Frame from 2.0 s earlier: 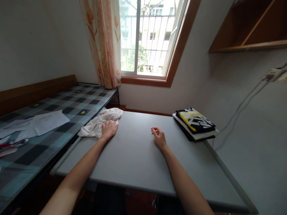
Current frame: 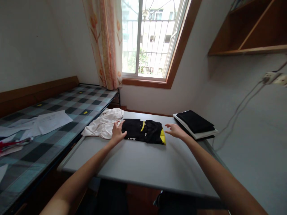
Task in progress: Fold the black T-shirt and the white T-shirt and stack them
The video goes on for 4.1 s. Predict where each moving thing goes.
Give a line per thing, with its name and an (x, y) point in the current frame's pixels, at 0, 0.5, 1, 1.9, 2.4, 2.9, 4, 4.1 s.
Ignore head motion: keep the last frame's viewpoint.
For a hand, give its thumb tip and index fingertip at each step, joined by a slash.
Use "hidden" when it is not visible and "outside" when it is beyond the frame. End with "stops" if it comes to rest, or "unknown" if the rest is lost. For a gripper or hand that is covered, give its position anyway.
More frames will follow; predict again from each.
black T-shirt with yellow and white print: (143, 131) (142, 132) (140, 132) (150, 128) (150, 130) (147, 136) (118, 115) (116, 112)
left hand: (127, 131)/(125, 122) (127, 124)/(127, 124) (115, 123)/(115, 121) (143, 140)/(149, 137) (116, 123)/(121, 122) (125, 138)/(131, 133) (112, 96)/(111, 94) (111, 96)/(109, 94)
right hand: (164, 131)/(162, 127) (155, 131)/(155, 129) (158, 134)/(157, 129) (164, 103)/(165, 106) (180, 110)/(181, 110) (153, 130)/(153, 126) (167, 104)/(168, 104) (169, 105)/(170, 105)

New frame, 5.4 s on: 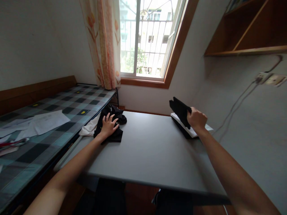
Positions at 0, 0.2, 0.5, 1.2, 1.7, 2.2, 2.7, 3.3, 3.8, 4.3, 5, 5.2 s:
black T-shirt with grey lettering: (181, 111) (159, 115) (143, 137) (143, 148) (147, 150) (147, 143) (143, 147) (144, 142) (154, 124) (162, 127) (121, 121) (113, 124)
left hand: (119, 125)/(118, 119) (129, 123)/(129, 118) (135, 127)/(137, 123) (143, 140)/(144, 140) (152, 147)/(150, 138) (139, 119)/(137, 123) (127, 122)/(130, 119) (136, 126)/(135, 119) (143, 125)/(144, 115) (143, 132)/(146, 133) (113, 95)/(110, 92) (113, 107)/(108, 99)
right hand: (188, 111)/(189, 110) (166, 108)/(167, 113) (168, 114)/(168, 114) (150, 137)/(145, 136) (167, 141)/(163, 142) (179, 137)/(177, 138) (169, 130)/(166, 132) (153, 120)/(153, 119) (163, 98)/(164, 98) (174, 95)/(177, 94) (165, 109)/(166, 108) (173, 115)/(173, 115)

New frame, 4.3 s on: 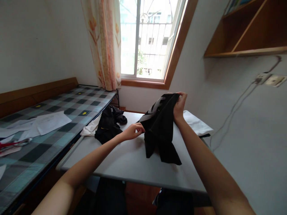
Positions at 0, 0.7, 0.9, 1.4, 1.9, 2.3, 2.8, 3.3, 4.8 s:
black T-shirt with grey lettering: (161, 127) (121, 121) (113, 124) (112, 130) stops
white T-shirt: (196, 124) (196, 124) (196, 124) (196, 124) (191, 120) (191, 120) (153, 126) (148, 128) (165, 127)
left hand: (143, 132)/(146, 133) (114, 96)/(111, 93) (114, 108)/(108, 100) (119, 125)/(116, 117) (118, 125)/(116, 117) (118, 125)/(116, 117) (118, 125)/(116, 117) (118, 125)/(116, 117) (153, 140)/(156, 138)
right hand: (173, 95)/(175, 95) (164, 109)/(165, 108) (172, 115)/(173, 115) (182, 128)/(191, 122) (188, 126)/(190, 127) (189, 125)/(189, 126) (155, 130)/(158, 132) (166, 118)/(166, 123) (195, 122)/(198, 118)

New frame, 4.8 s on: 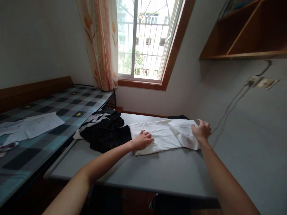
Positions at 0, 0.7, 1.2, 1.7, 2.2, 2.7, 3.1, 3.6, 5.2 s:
white T-shirt: (164, 135) (158, 136) (158, 135) (157, 136) (163, 124) (149, 132) (138, 145) (104, 129) (108, 128)
black T-shirt with pink lettering: (179, 118) (179, 118) (179, 118) (179, 118) (179, 118) (179, 118) (179, 118) (179, 118) (153, 111)
left hand: (150, 142)/(154, 141) (111, 130)/(115, 133) (133, 139)/(138, 140) (143, 144)/(144, 140) (128, 127)/(129, 129) (119, 112)/(121, 111) (139, 120)/(136, 108) (113, 121)/(108, 112) (140, 132)/(138, 116)
right hand: (193, 123)/(196, 119) (153, 134)/(153, 134) (153, 139)/(151, 137) (156, 122)/(155, 123) (177, 110)/(178, 102) (165, 116)/(165, 120) (150, 113)/(146, 107) (171, 122)/(171, 121) (172, 109)/(165, 111)

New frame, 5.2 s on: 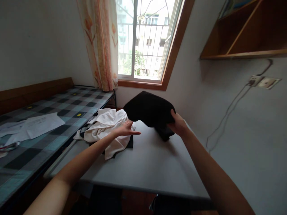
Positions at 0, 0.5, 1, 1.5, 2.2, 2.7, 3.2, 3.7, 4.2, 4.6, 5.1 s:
black T-shirt with pink lettering: (151, 112) (149, 135) (148, 136) (150, 142) (147, 138) (152, 130) (149, 136) (151, 124) (136, 132) (95, 118) (99, 124)
left hand: (139, 132)/(137, 116) (141, 138)/(144, 133) (141, 133)/(142, 134) (139, 126)/(139, 128) (129, 110)/(130, 112) (111, 102)/(111, 104) (126, 132)/(131, 124) (126, 125)/(128, 120) (140, 119)/(127, 106) (114, 105)/(105, 96) (113, 116)/(112, 114)
right hand: (170, 109)/(164, 111) (167, 129)/(168, 127) (161, 130)/(161, 130) (163, 128)/(163, 125) (149, 140)/(147, 138) (197, 121)/(199, 122) (161, 138)/(163, 131) (180, 113)/(179, 115) (144, 108)/(140, 105) (151, 124)/(150, 123) (155, 131)/(153, 131)

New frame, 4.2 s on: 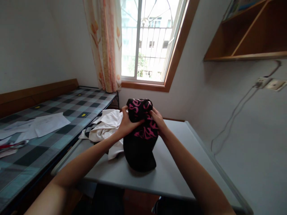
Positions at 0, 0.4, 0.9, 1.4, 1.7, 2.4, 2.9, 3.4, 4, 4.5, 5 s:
black T-shirt with pink lettering: (141, 133) (100, 118) (103, 125) (105, 126) (104, 126) (107, 128) stops
left hand: (144, 120)/(132, 107) (118, 106)/(110, 97) (117, 117)/(116, 114) (129, 123)/(125, 120) (136, 122)/(133, 118) unknown
right hand: (149, 109)/(144, 106) (154, 125)/(153, 124) (158, 133)/(156, 133) (158, 133)/(156, 134) (163, 132)/(160, 132) (164, 135)/(169, 132) unknown

